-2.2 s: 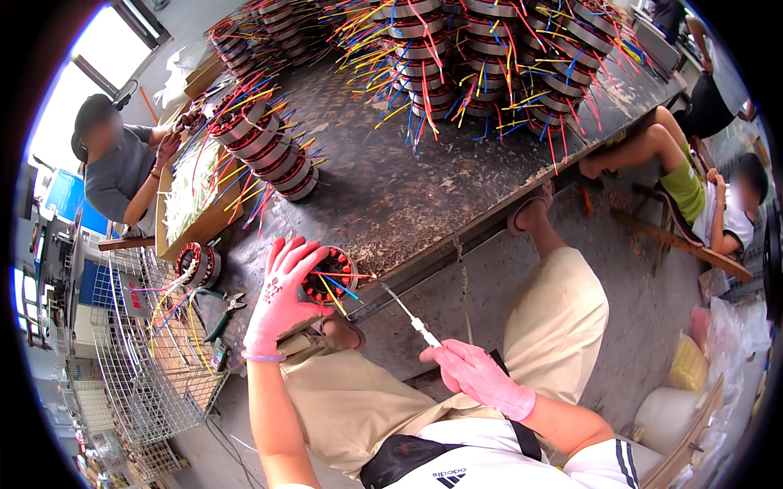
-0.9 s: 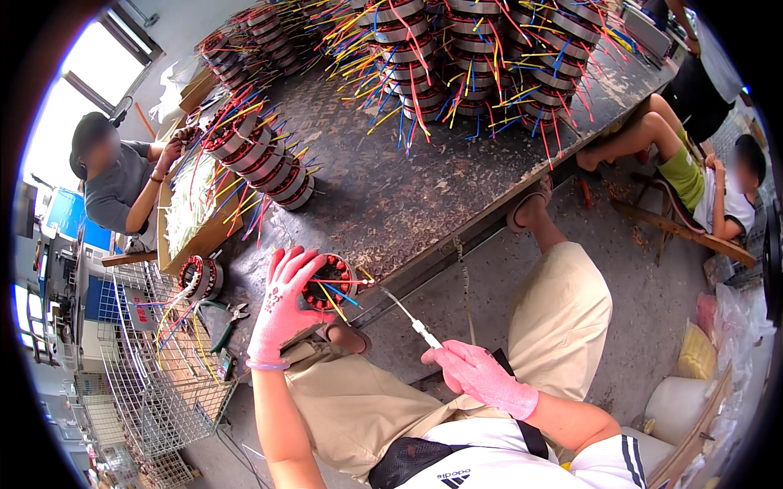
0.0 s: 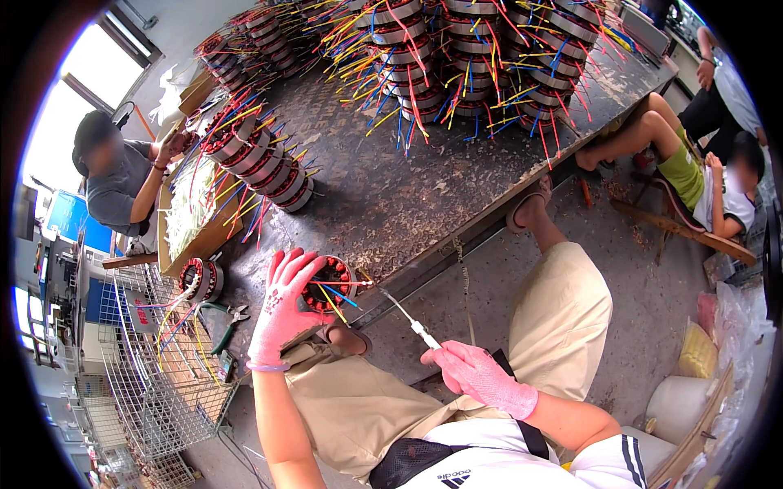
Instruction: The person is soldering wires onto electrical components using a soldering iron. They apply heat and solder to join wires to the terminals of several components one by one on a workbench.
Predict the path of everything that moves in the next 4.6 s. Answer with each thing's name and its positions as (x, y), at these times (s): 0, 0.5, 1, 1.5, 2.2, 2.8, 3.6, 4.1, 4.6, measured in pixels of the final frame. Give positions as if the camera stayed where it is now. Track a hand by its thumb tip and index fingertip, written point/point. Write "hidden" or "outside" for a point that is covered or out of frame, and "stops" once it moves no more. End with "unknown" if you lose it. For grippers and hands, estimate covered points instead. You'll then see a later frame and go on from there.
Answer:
white-handled soldering torch: (425, 335) (424, 335) (446, 330) (474, 324) (503, 301) (504, 302) (517, 314) (533, 309) (548, 302)
motor stator with colored wires: (327, 285) (326, 286) (321, 288) (223, 255) (217, 122) stops
left hand: (327, 323)/(323, 257) (329, 319)/(323, 261) (320, 317)/(297, 264) (251, 282)/(211, 226) (234, 127)/(203, 107) (225, 133)/(197, 107) (319, 266)/(305, 240) (364, 268)/(351, 239) (372, 183)/(352, 152)
right hand: (436, 353)/(425, 365) (436, 353)/(425, 364) (454, 350)/(438, 361) (488, 354)/(465, 354) (515, 319)/(492, 326) (519, 321)/(492, 331) (529, 330)/(500, 335) (545, 329)/(515, 334) (562, 321)/(531, 325)

